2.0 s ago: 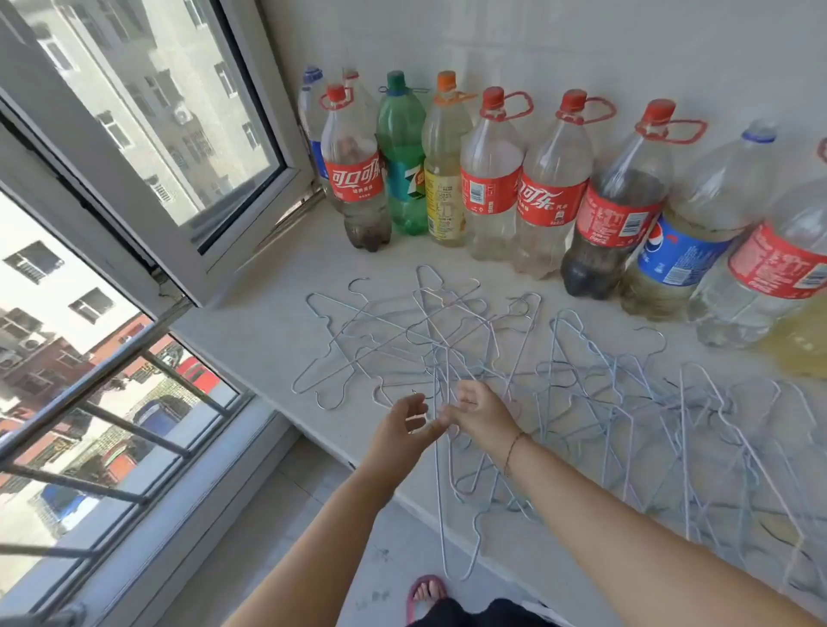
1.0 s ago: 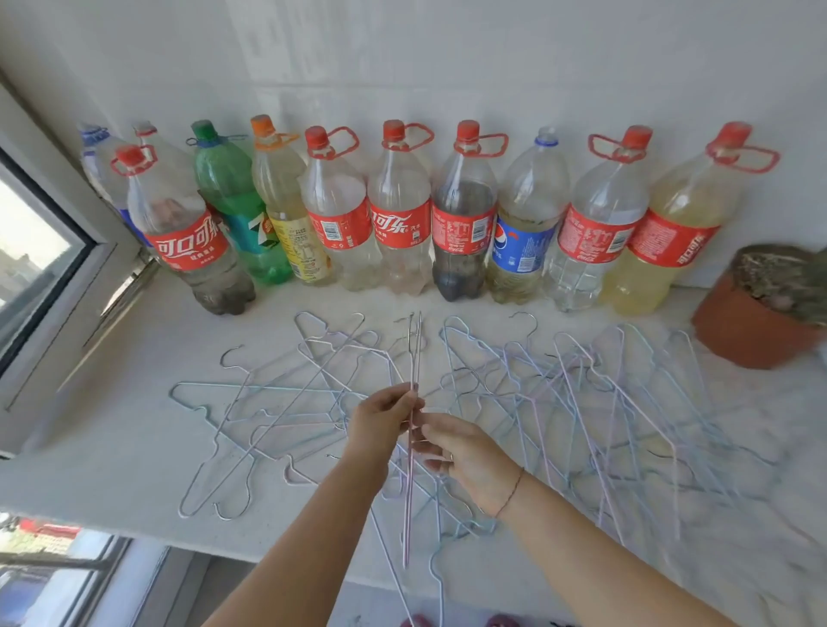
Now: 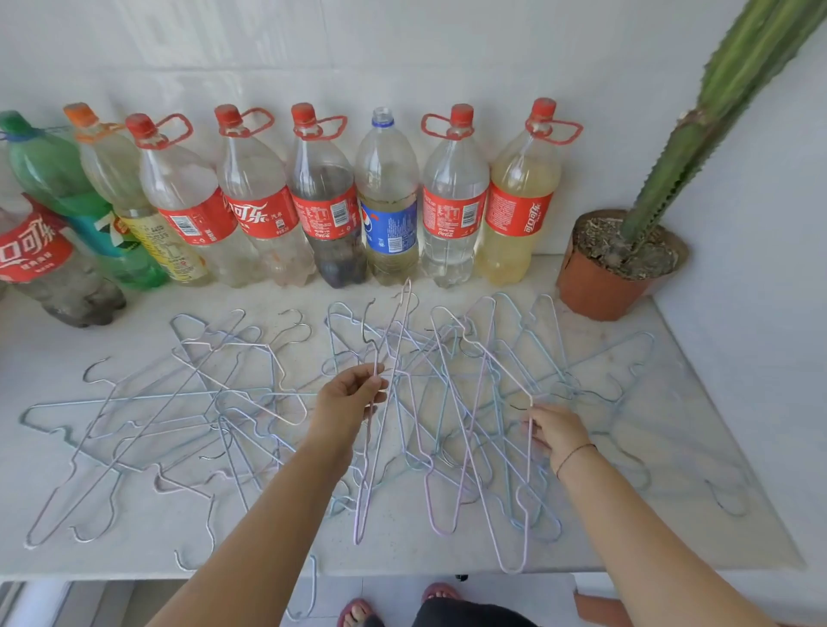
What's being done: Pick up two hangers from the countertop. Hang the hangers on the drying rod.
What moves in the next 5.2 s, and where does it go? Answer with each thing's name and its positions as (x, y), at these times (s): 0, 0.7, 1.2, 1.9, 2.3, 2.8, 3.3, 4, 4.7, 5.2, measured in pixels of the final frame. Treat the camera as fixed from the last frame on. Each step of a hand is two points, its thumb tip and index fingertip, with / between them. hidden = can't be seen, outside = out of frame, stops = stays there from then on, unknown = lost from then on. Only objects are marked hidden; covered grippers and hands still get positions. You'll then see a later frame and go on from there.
pink wire hanger: (381, 407) (321, 437) outside hidden hidden hidden hidden hidden hidden hidden
pale pink wire hanger: (494, 427) (470, 403) outside hidden hidden hidden hidden hidden hidden hidden
left hand: (376, 379)/(383, 370) (311, 396)/(313, 386) outside unknown
right hand: (527, 418)/(524, 418) (443, 361)/(431, 353) (97, 592)/(54, 589) unknown

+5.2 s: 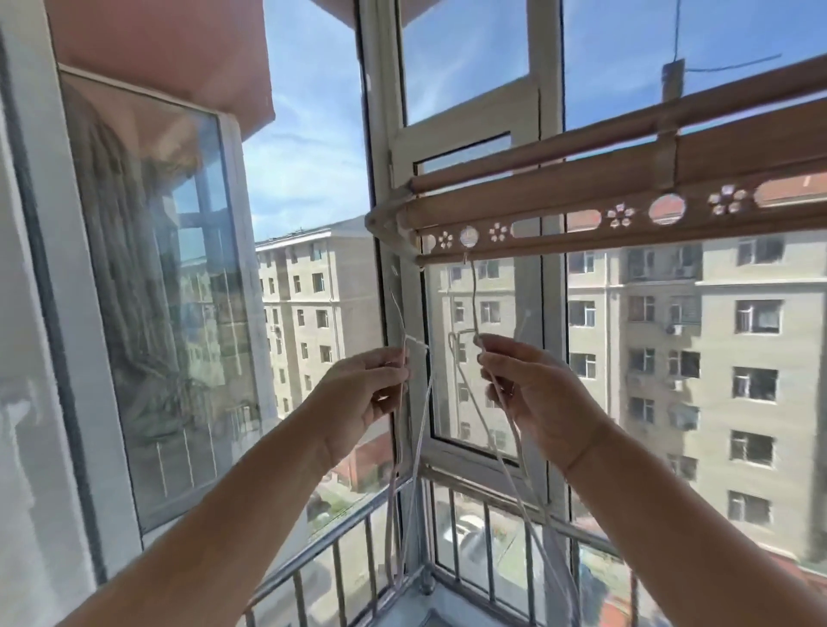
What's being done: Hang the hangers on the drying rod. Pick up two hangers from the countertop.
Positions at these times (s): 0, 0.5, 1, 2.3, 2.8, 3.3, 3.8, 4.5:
pink wire hanger: (407, 440) (407, 386) (417, 359) (398, 381) hidden hidden hidden hidden
pale pink wire hanger: (504, 446) (494, 399) (488, 387) (460, 381) hidden hidden hidden hidden
left hand: (405, 379)/(413, 356) (409, 339)/(415, 320) (416, 327)/(425, 313) (512, 546)/(524, 533) outside unknown
right hand: (477, 362)/(470, 341) (472, 322)/(466, 305) (462, 321)/(457, 307) (598, 551)/(610, 533) outside unknown

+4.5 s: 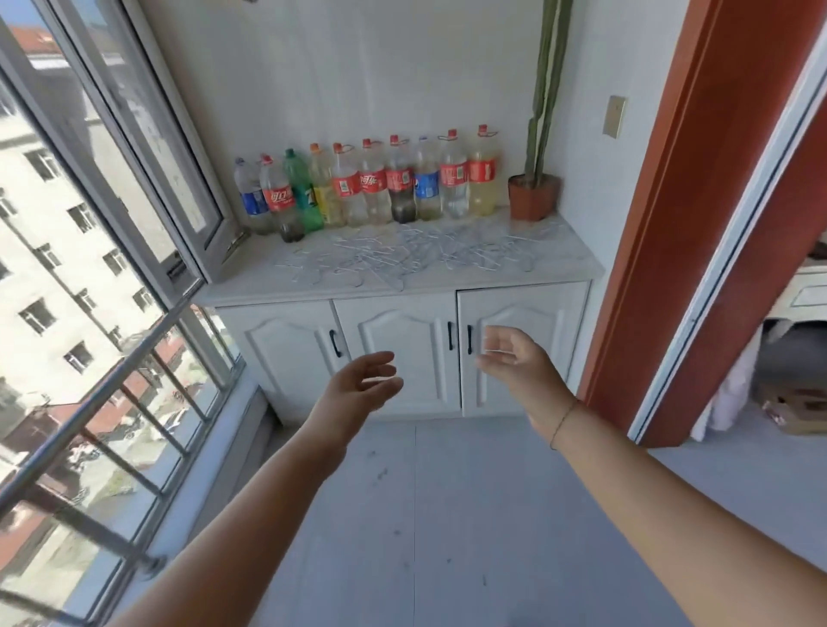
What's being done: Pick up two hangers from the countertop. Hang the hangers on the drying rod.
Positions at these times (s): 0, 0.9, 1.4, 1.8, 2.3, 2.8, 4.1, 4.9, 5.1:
pink wire hanger: hidden (458, 249) (458, 249) (458, 249) (460, 247) (449, 202) (341, 209) (275, 626) hidden
gray wire hanger: hidden hidden hidden hidden (487, 244) (484, 226) (368, 211) (248, 422) outside
left hand: (398, 381)/(395, 355) (427, 223)/(424, 219) (439, 232)/(436, 233) (441, 245)/(439, 246) (445, 244)/(445, 246) (446, 197)/(449, 193) (327, 210)/(324, 204) outside unknown
right hand: (473, 357)/(480, 332) (472, 222)/(475, 215) (486, 231)/(485, 227) (488, 249)/(486, 246) (496, 251)/(494, 252) (496, 233)/(493, 231) (376, 211)/(372, 212) (266, 410)/(263, 413) outside

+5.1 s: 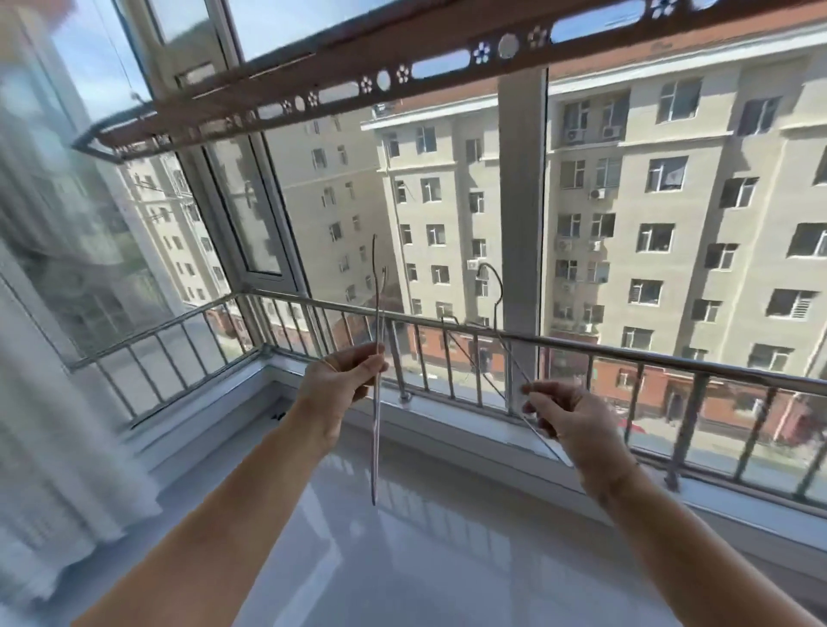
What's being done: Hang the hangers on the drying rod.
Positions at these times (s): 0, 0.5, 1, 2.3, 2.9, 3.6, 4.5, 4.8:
pink wire hanger: (377, 381) (267, 324) (208, 273) (143, 211) (151, 208) (158, 211) (151, 209) (151, 209)
gray wire hanger: (501, 375) (348, 300) (264, 248) (158, 194) (143, 190) (147, 196) stops
left hand: (383, 361)/(386, 348) (265, 307)/(268, 298) (198, 254)/(202, 248) (135, 193)/(140, 191) (141, 193)/(147, 191) (148, 197)/(154, 196) (170, 249)/(177, 252) (210, 269)/(222, 268)
right hand: (530, 398)/(518, 392) (371, 319)/(362, 316) (290, 265)/(280, 261) (180, 206)/(174, 200) (171, 200)/(164, 193) (174, 203)/(168, 198) (204, 250)/(210, 246) (214, 277)/(239, 266)

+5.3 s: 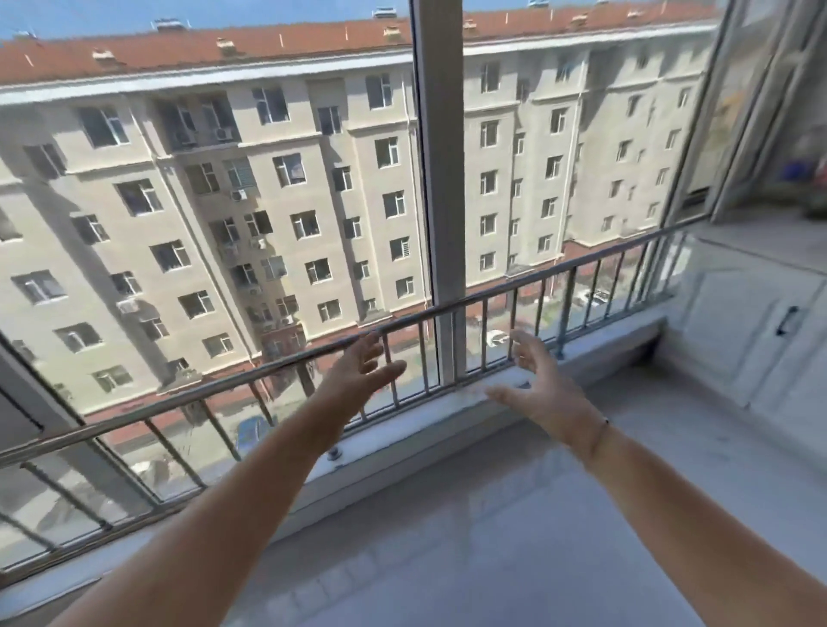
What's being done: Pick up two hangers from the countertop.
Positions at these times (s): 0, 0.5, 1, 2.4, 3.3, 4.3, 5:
left hand: (408, 363)/(385, 332) (756, 370)/(716, 327) outside outside outside outside outside
right hand: (482, 385)/(506, 328) (806, 347)/outside outside outside outside outside outside

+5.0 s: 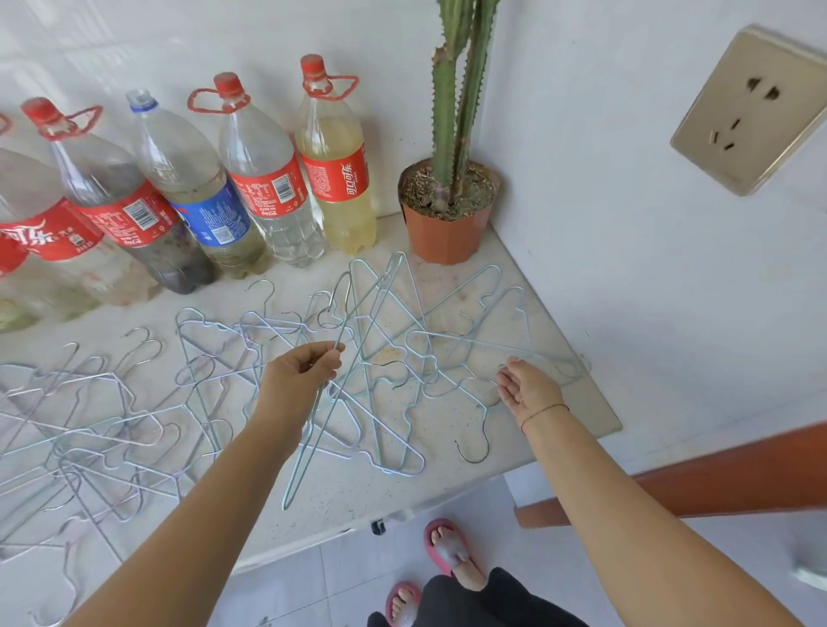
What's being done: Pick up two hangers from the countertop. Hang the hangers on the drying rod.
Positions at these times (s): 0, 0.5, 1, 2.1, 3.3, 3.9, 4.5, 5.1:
pale teal wire hanger: (339, 375) (312, 377) (241, 424) hidden hidden hidden hidden hidden
light blue wire hanger: (504, 349) (487, 345) (355, 362) hidden hidden hidden hidden hidden
left hand: (335, 353)/(340, 345) (306, 350)/(311, 343) (210, 389)/(218, 380) unknown
right hand: (506, 361)/(509, 366) (477, 325)/(474, 326) (333, 344)/(320, 331) unknown

